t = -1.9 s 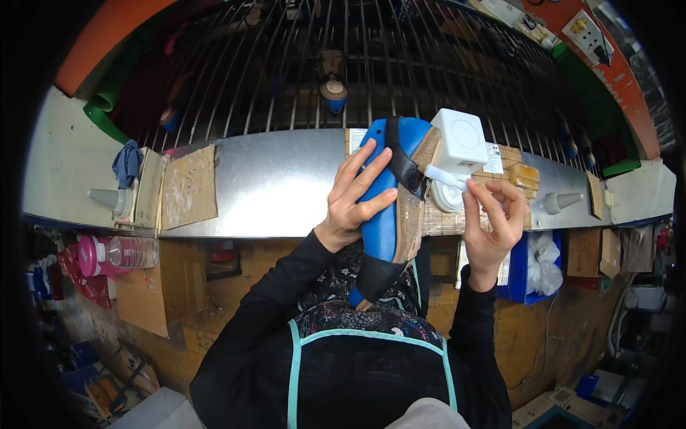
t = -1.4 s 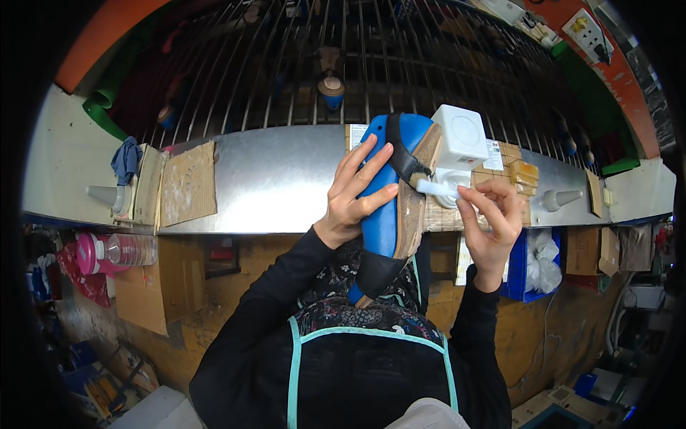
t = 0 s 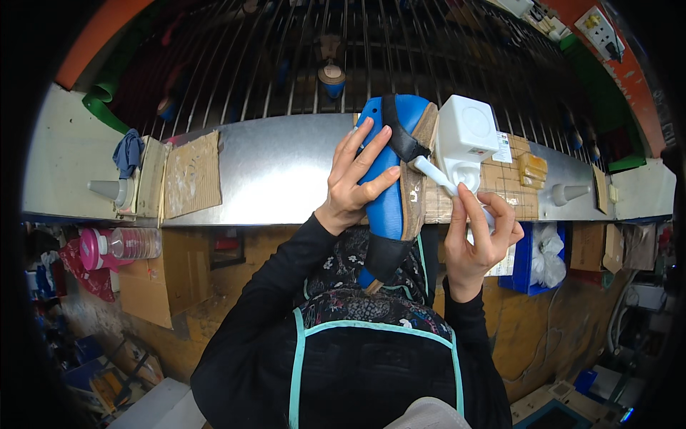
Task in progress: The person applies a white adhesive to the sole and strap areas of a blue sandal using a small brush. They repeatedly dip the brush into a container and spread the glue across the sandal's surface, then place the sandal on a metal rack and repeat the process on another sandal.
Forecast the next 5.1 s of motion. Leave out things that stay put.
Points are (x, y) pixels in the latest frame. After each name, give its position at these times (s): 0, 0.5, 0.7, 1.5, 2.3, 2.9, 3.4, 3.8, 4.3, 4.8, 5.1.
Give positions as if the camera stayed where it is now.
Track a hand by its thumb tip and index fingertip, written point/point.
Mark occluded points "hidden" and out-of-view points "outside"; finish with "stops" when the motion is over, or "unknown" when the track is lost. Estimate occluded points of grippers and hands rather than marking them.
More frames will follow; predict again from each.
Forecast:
blue lasted sandal with black straps: (397, 191) (396, 193) (398, 193) (393, 178) (387, 164) (380, 155) (375, 152) (375, 149) (379, 146) stops
small white glue brush: (450, 188) (454, 183) (458, 179) (449, 200) (441, 215) (441, 196) (435, 205) (436, 197) (439, 209) (442, 220) (440, 207)
left hand: (403, 185)/(400, 170) (405, 187)/(401, 171) (405, 187)/(402, 170) (398, 169)/(397, 152) (397, 150)/(379, 132) (394, 144)/(354, 125) (391, 141)/(361, 124) (386, 140)/(361, 121) (394, 137)/(364, 110) (394, 130)/(366, 101) (391, 132)/(362, 101)
right hand: (455, 199)/(464, 186) (458, 194)/(465, 178) (462, 189)/(468, 175) (450, 206)/(453, 192) (443, 218)/(446, 206) (443, 201)/(442, 191) (434, 211)/(439, 198) (438, 204)/(443, 190) (437, 214)/(444, 201) (440, 220)/(449, 208) (439, 211)/(442, 198)

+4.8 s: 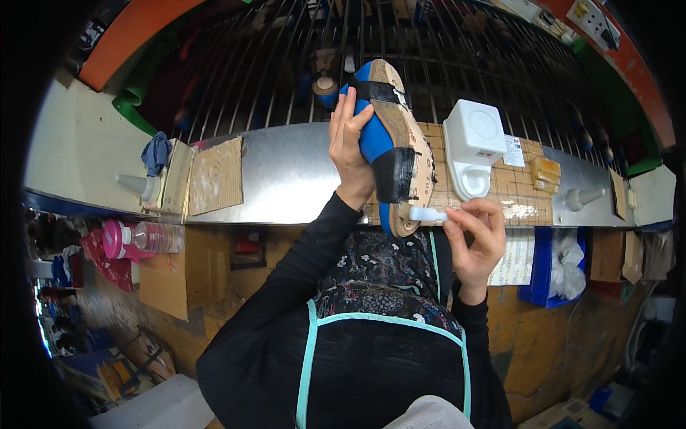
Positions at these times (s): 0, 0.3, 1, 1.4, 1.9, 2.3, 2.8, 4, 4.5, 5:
blue lasted sandal with black straps: (390, 146) (390, 148) (387, 147) (388, 146) (401, 143) (412, 152) (422, 159) (420, 204) (415, 216) (406, 219)
small white glue brush: (445, 217) (444, 205) (444, 211) (447, 210) (453, 204) (454, 179) (463, 165) (462, 198) (457, 201) (446, 193)
left hand: (400, 134)/(371, 106) (398, 136)/(370, 107) (381, 137)/(370, 111) (384, 137)/(371, 111) (392, 138)/(381, 112) (405, 151)/(395, 126) (396, 206)/(416, 162) (394, 260)/(415, 228) (392, 267)/(418, 245) (392, 260)/(420, 240)
right hand: (444, 217)/(451, 205) (443, 208)/(446, 196) (445, 218)/(447, 206) (445, 213)/(450, 200) (447, 209)/(449, 194) (448, 184)/(451, 170) (456, 170)/(458, 155) (453, 201)/(455, 189) (447, 205)/(449, 193) (442, 195)/(445, 183)

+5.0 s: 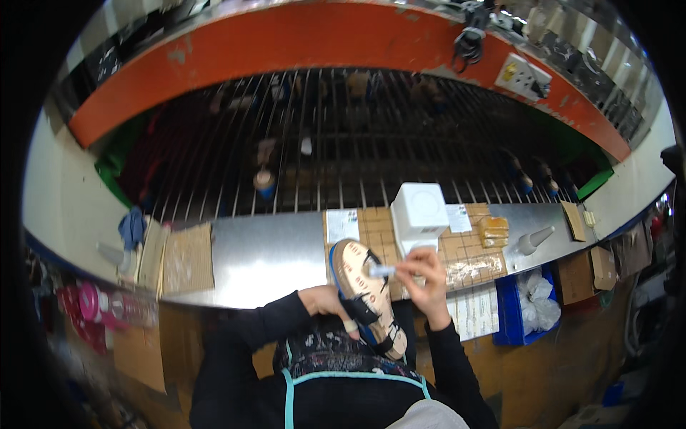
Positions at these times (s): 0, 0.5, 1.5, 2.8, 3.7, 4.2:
blue lasted sandal with black straps: (366, 298) (327, 260) (310, 257) (362, 277) (375, 279) (379, 279)
small white glue brush: (399, 271) (454, 283) (443, 271) (398, 258) (415, 255) (423, 249)
left hand: (358, 335)/(381, 314) (279, 261)/(323, 227) (266, 233)/(322, 232) (360, 281)/(356, 261) (362, 271)/(374, 268) (369, 266)/(382, 265)
right hand: (395, 273)/(396, 263) (455, 288)/(458, 285) (448, 270)/(446, 276) (399, 263)/(403, 254) (411, 261)/(415, 250) (419, 256)/(425, 245)

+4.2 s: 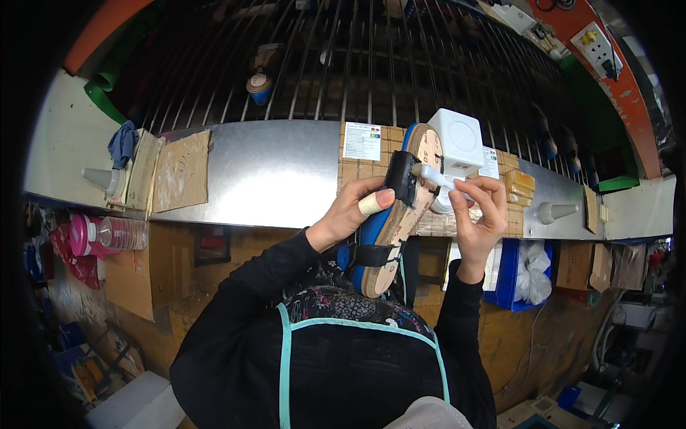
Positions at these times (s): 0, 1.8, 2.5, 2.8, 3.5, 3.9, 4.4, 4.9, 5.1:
blue lasted sandal with black straps: (397, 210) (375, 207) (377, 201) (380, 200) (381, 191) (382, 194) (375, 199) (364, 196) (363, 194)
small white glue brush: (453, 186) (420, 207) (420, 210) (419, 222) (413, 239) (419, 233) (417, 228) (417, 249) (414, 242)
left hand: (390, 193)/(401, 193) (363, 176)/(379, 188) (369, 170)/(382, 185) (373, 167)/(385, 182) (373, 155)/(387, 168) (375, 157)/(388, 169) (364, 167)/(379, 174) (359, 170)/(362, 166) (359, 172)/(358, 165)
right hand: (447, 193)/(457, 182) (418, 216)/(428, 206) (417, 215)/(426, 206) (415, 227)/(425, 217) (411, 246)/(419, 235) (415, 243)/(425, 231) (420, 236)/(421, 227) (419, 253)/(419, 245) (415, 247)/(417, 238)

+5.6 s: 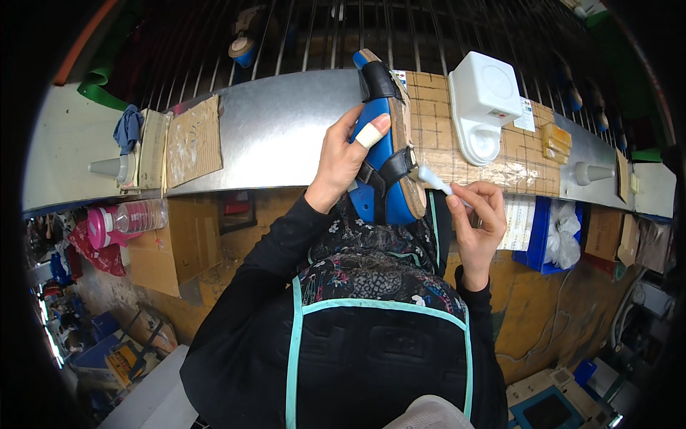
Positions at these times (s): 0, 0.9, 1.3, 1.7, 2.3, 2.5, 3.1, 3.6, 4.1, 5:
blue lasted sandal with black straps: (387, 142) (405, 147) (393, 178) (408, 218) (408, 131) (391, 114) (390, 127) (400, 137) (401, 134) (380, 50)
small white glue brush: (448, 190) (470, 191) (452, 186) (440, 190) (452, 174) (418, 215) (428, 202) (440, 184) (446, 170) (473, 165)
left hand: (385, 119)/(383, 111) (401, 94)/(421, 109) (412, 160)/(438, 160) (417, 173)/(450, 240) (372, 84)/(421, 96) (352, 70)/(406, 80) (363, 91)/(398, 98) (388, 103)/(402, 113) (385, 105)/(400, 120) (353, 40)/(396, 51)
right hand: (447, 197)/(453, 184) (463, 194)/(470, 180) (448, 192)/(450, 176) (438, 197)/(437, 182) (453, 185)/(461, 169) (420, 215)/(426, 201) (427, 205)/(433, 193) (438, 191)/(445, 180) (447, 177)/(453, 167) (476, 167)/(466, 163)

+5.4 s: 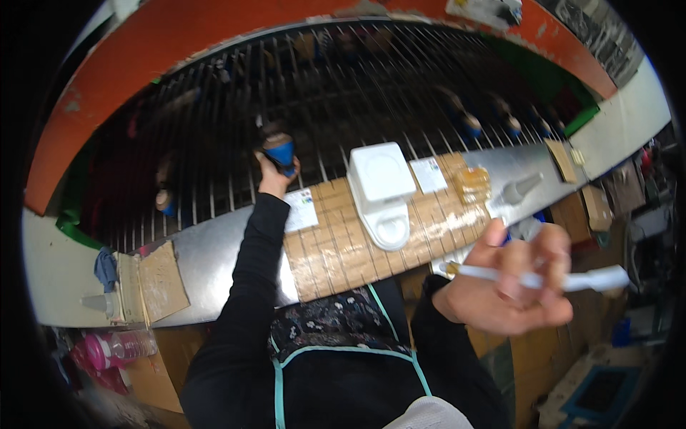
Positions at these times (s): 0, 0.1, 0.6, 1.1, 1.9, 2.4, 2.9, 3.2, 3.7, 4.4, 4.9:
blue lasted sandal with black straps: (278, 147) (277, 150) (291, 138) (289, 143) (295, 145) (306, 137) (306, 134) (313, 136) (314, 140) stops
small white glue brush: (536, 280) (538, 336) (485, 424) outside (535, 248) (464, 214) (464, 216) (461, 216) (460, 213) (457, 216) (453, 214)
left hand: (253, 151)/(286, 150) (254, 151)/(284, 149) (275, 138)/(295, 135) (273, 143)/(296, 140) (280, 148)/(300, 146) (286, 144)/(306, 142) (288, 142)/(308, 139) (297, 142)/(311, 135) (280, 148)/(310, 145) (251, 168)/(272, 155) (249, 167)/(268, 153)
right hand: (559, 304)/(533, 305) (572, 364)/(560, 369) outside unknown

